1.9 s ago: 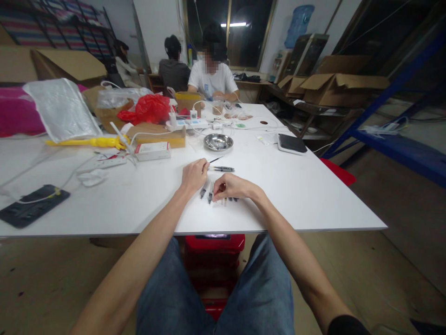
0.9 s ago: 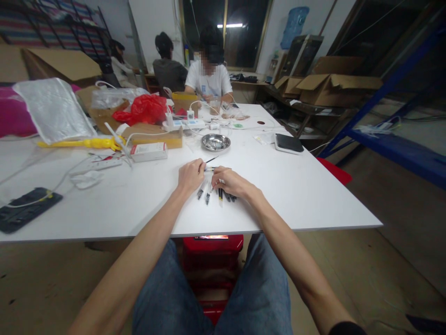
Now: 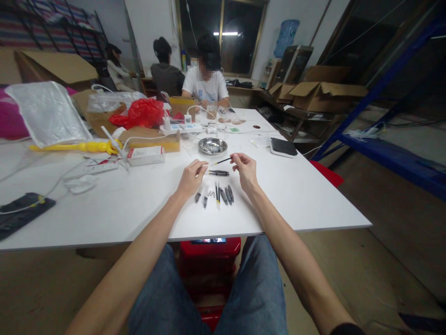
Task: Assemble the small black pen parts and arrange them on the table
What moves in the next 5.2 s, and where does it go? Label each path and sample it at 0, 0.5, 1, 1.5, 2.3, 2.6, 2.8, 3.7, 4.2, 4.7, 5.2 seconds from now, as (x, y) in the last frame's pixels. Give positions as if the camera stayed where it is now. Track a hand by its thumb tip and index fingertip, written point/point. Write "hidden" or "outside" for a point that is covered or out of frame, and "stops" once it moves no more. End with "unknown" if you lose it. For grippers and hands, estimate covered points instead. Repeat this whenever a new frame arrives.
thin black pen refill: (223, 161) (220, 183) (216, 191) stops
left hand: (207, 167)/(210, 168) (199, 170)/(201, 169) (200, 175)/(201, 173) (202, 178)/(203, 178) (201, 171)/(203, 174) (202, 172)/(207, 169) (206, 172)/(209, 169) (199, 175)/(204, 176) (201, 175)/(206, 177) (202, 174)/(205, 177) (207, 171)/(205, 176)
right hand: (232, 155)/(231, 159) (213, 174)/(218, 172) (213, 181)/(216, 179) (214, 185)/(216, 183) (220, 175)/(220, 171) (221, 171)/(220, 171) (221, 168)/(220, 171) (213, 171)/(213, 173) (211, 173)/(209, 172) (213, 171)/(212, 178) (217, 172)/(210, 171)

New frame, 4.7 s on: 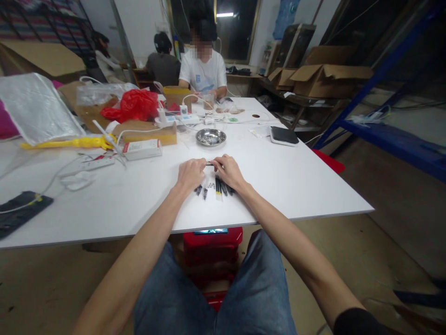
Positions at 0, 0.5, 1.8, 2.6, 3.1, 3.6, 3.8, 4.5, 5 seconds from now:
black pen: (210, 163) (211, 161) (218, 172) (230, 180) (233, 181) (233, 181) (233, 181) hidden hidden
thin black pen refill: hidden hidden (206, 156) (209, 154) (207, 155) (221, 162) (217, 174) (216, 186) (215, 185)
left hand: (201, 166)/(204, 168) (206, 162)/(204, 167) (198, 158)/(200, 161) (201, 159)/(203, 161) (205, 160)/(205, 162) (193, 160)/(193, 159) (195, 164)/(195, 164) (198, 167)/(199, 167) (197, 163)/(198, 167)
right hand: (212, 162)/(211, 169) (216, 163)/(209, 163) (211, 178)/(208, 178) (230, 167)/(228, 168) (211, 150)/(212, 154) (223, 154)/(224, 147) (216, 166)/(213, 164) (210, 173)/(218, 178) (216, 159)/(218, 167)

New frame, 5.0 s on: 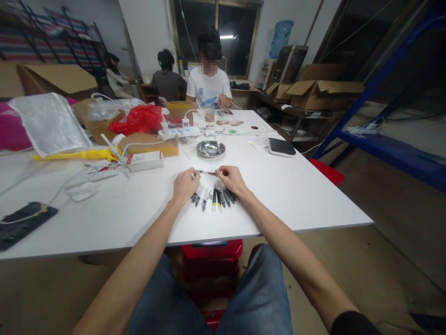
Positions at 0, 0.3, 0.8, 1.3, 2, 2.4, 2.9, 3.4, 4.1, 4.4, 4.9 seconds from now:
black pen: (210, 173) (210, 170) (209, 160) (209, 155) (211, 168) (212, 169) (210, 173) (206, 174) (210, 171) (206, 172) (220, 178)
left hand: (197, 174)/(198, 178) (195, 174)/(196, 179) (193, 171)/(194, 176) (199, 171)/(202, 166) (197, 177)/(203, 180) (194, 179)/(201, 180) (193, 178)/(200, 179) (197, 174)/(199, 178) (206, 174)/(208, 175) (201, 172)/(204, 175) (194, 170)/(197, 173)
right hand: (215, 171)/(217, 178) (220, 168)/(220, 174) (221, 169)/(221, 169) (217, 171)/(217, 173) (215, 173)/(215, 175) (215, 172)/(214, 175) (208, 174)/(207, 172) (210, 173)/(208, 173) (219, 176)/(208, 173) (212, 173)/(209, 175) (211, 179)/(213, 183)

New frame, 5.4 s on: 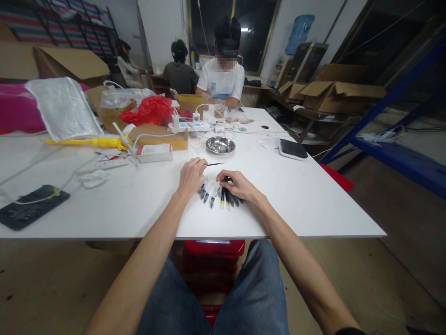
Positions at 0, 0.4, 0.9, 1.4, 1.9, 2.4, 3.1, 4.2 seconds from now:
black pen: (229, 180) (229, 183) (238, 175) (243, 186) (245, 189) stops
thin black pen refill: (215, 164) (215, 165) (216, 165) (223, 167) (240, 167) (224, 190) (222, 193) (222, 193)
left hand: (204, 166)/(208, 169) (205, 167)/(208, 170) (206, 167)/(209, 170) (212, 168)/(214, 171) (207, 167)/(209, 167) (199, 172)/(199, 171) (201, 166)/(199, 171) (196, 170)/(202, 168)
right hand: (222, 184)/(217, 184) (218, 188)/(218, 190) (229, 178)/(227, 180) (237, 175)/(240, 180) (245, 154)/(245, 163) (219, 181)/(223, 178) (197, 279)/(196, 275) (262, 166)/(252, 161)

